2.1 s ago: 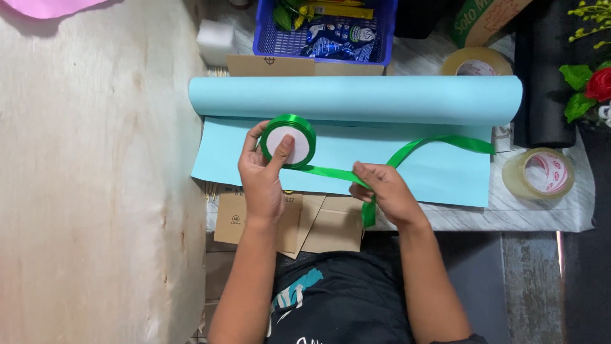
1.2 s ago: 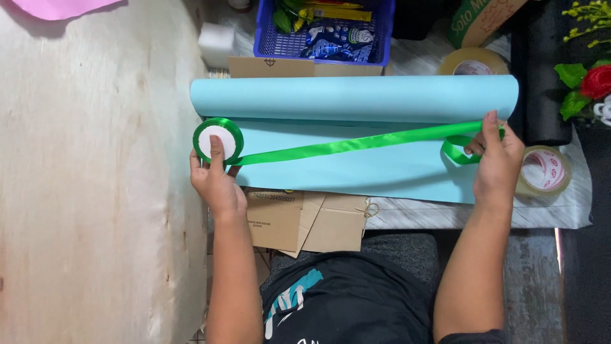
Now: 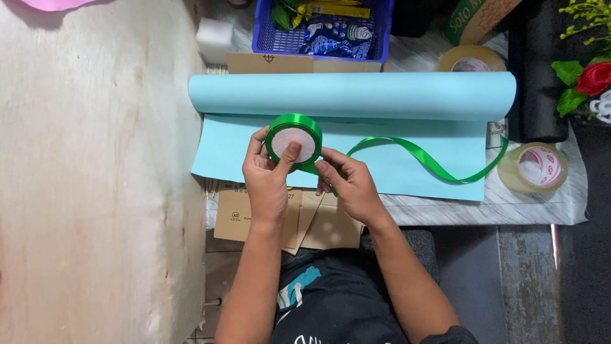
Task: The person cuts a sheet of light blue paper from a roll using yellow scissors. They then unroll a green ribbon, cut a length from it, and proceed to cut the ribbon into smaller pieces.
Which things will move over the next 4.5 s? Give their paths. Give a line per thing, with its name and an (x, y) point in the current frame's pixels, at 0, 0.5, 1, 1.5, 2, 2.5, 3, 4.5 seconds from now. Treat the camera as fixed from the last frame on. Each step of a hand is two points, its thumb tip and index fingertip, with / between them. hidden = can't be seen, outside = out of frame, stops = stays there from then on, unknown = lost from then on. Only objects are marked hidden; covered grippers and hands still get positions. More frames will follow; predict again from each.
green satin ribbon spool: (293, 141) (272, 156) (272, 163) (271, 162) (269, 159) (267, 159) (262, 155) (219, 156)
yellow-handled scissors: hidden hidden hidden hidden hidden (292, 192) (299, 199) (451, 120)
left hand: (296, 142)/(278, 130) (284, 163)/(258, 140) (283, 175)/(272, 154) (277, 175)/(272, 155) (275, 169)/(272, 149) (276, 171)/(270, 151) (274, 160)/(264, 142) (215, 152)/(219, 138)
right hand: (318, 164)/(309, 150) (362, 133)/(359, 123) (371, 126)/(369, 114) (361, 142)/(371, 127) (287, 201)/(285, 190) (286, 211)/(293, 199) (313, 206)/(308, 193) (439, 109)/(442, 112)

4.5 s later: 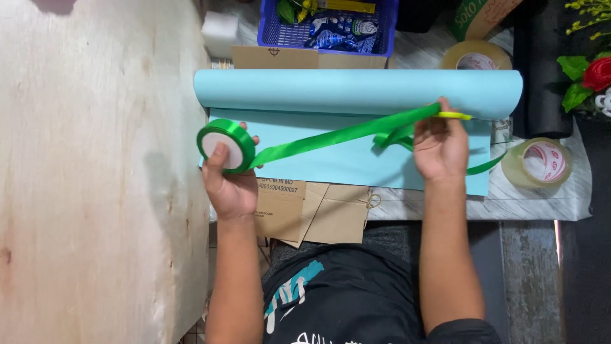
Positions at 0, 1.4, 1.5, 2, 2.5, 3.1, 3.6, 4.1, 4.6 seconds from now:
green satin ribbon spool: (225, 147) (256, 132) (274, 131) (306, 138) (312, 157) (299, 155) (295, 154) (299, 160) (300, 158)
yellow-handled scissors: (456, 116) (533, 137) (474, 145) (373, 149) (385, 147) (379, 152) (346, 197) (346, 198) (347, 188)
left hand: (221, 143)/(225, 130) (258, 128)/(249, 117) (277, 128)/(267, 116) (314, 140)/(301, 120) (329, 166)/(316, 144) (315, 169)/(320, 130) (313, 165)/(318, 125) (318, 178)/(328, 139) (317, 172)/(322, 142)
right hand: (444, 104)/(447, 108) (492, 139)/(506, 144) (444, 152)/(454, 150) (339, 148)/(347, 149) (344, 147)/(361, 147) (352, 156)/(353, 154) (346, 221)/(333, 217) (343, 225)/(331, 219) (337, 212)/(330, 209)

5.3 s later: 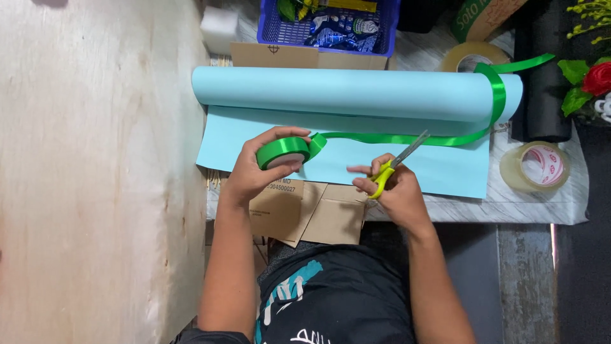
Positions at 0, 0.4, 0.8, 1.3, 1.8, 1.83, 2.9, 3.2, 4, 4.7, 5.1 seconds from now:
green satin ribbon spool: (284, 154) (288, 151) (276, 142) (272, 148) stops
yellow-handled scissors: (393, 165) (364, 151) (368, 149) (369, 150) (371, 156) (370, 156) (433, 151) (493, 160) (535, 138) (393, 149) (491, 121)
left hand: (301, 166)/(304, 133) (308, 162)/(310, 134) (286, 138)/(276, 125) (285, 143)/(268, 131) (328, 164)/(325, 146) (331, 162)/(329, 149) (356, 162)/(365, 158) (265, 118)/(279, 120) (323, 157)/(319, 159) (355, 169)/(361, 145) (330, 167)/(332, 144)
right hand: (351, 180)/(369, 175) (325, 159)/(334, 134) (361, 148)/(363, 133) (363, 152)/(368, 135) (354, 162)/(360, 138) (353, 163)/(358, 139) (379, 165)/(389, 151) (438, 172)/(451, 164) (500, 124)/(518, 125) (356, 153)/(366, 135) (445, 104)/(467, 107)

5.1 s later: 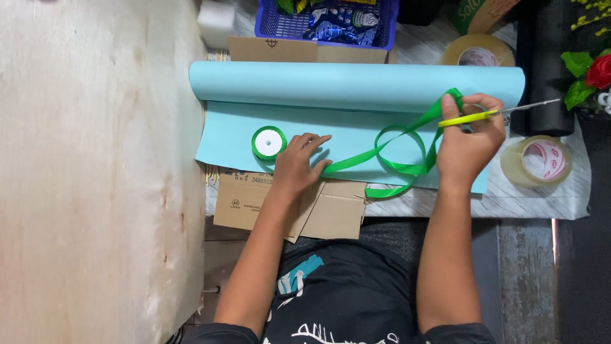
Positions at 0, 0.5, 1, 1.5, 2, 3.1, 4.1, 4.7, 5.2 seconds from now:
yellow-handled scissors: (492, 114) (449, 137) (341, 185) (349, 145) (356, 146) (322, 172) stops
left hand: (329, 162)/(331, 138) (328, 159)/(323, 146) (317, 151)/(315, 150) (317, 161)/(316, 157) (310, 151)/(312, 160) (317, 145)/(311, 155) (318, 148)/(310, 157) (321, 148)/(314, 157) (315, 144)/(311, 152)
right hand: (445, 96)/(467, 100) (405, 134)/(425, 123) (329, 187)/(321, 194) (323, 150)/(330, 152) (329, 156)/(335, 148) (311, 183)/(308, 196) (316, 179)/(313, 199) (317, 180)/(310, 186) (319, 178)/(315, 193)

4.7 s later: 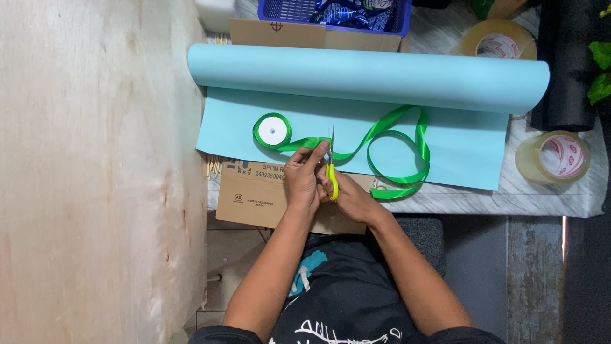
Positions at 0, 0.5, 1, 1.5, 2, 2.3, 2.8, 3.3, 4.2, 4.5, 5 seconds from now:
yellow-handled scissors: (331, 166) (332, 169) (335, 171) (339, 171) (342, 171) (344, 173) (340, 172) (344, 176) (347, 178) stops
left hand: (328, 143)/(320, 153) (323, 140)/(318, 148) (327, 151)/(326, 150) (323, 150)/(324, 145) (339, 152)/(336, 139) (339, 154)/(342, 149) (335, 151)/(336, 152) (341, 155)/(339, 157) (342, 161)/(339, 162) (341, 155)/(340, 157) (346, 156)/(344, 157)
right hand: (323, 177)/(315, 182) (326, 175)/(321, 190) (330, 182)/(324, 200) (336, 183)/(327, 192) (343, 184)/(326, 189) (343, 188)/(328, 191) (335, 191)/(333, 197) (349, 194)/(334, 200) (357, 198)/(334, 204) (348, 205)/(339, 204) (359, 201)/(338, 194)

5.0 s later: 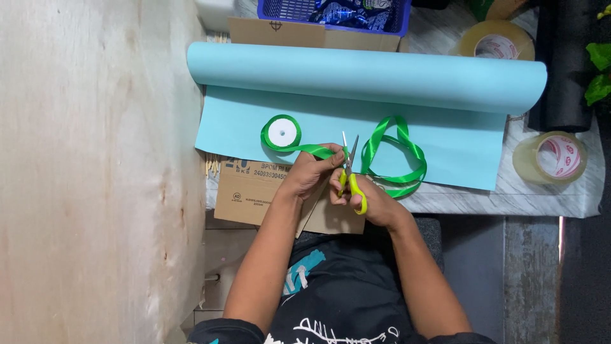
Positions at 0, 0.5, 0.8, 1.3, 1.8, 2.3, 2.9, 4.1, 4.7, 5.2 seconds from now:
yellow-handled scissors: (348, 174) (344, 174) (346, 171) (347, 172) (348, 175) (347, 175) (348, 178) (344, 175) (348, 179) (371, 178)
left hand: (345, 153)/(343, 155) (337, 150)/(335, 152) (341, 152)/(340, 154) (343, 150)/(342, 151) (341, 149)/(340, 150) (343, 148)/(342, 149) (341, 149)/(340, 150) (339, 143)/(338, 146) (337, 141)/(340, 144) (314, 126)/(329, 119)
right hand: (358, 198)/(337, 192) (354, 191)/(330, 196) (358, 189)/(334, 194) (354, 200)/(340, 194) (357, 201)/(331, 188) (350, 208)/(341, 195) (355, 222)/(329, 195) (337, 204)/(331, 204) (365, 209)/(323, 198) (375, 212)/(345, 194)

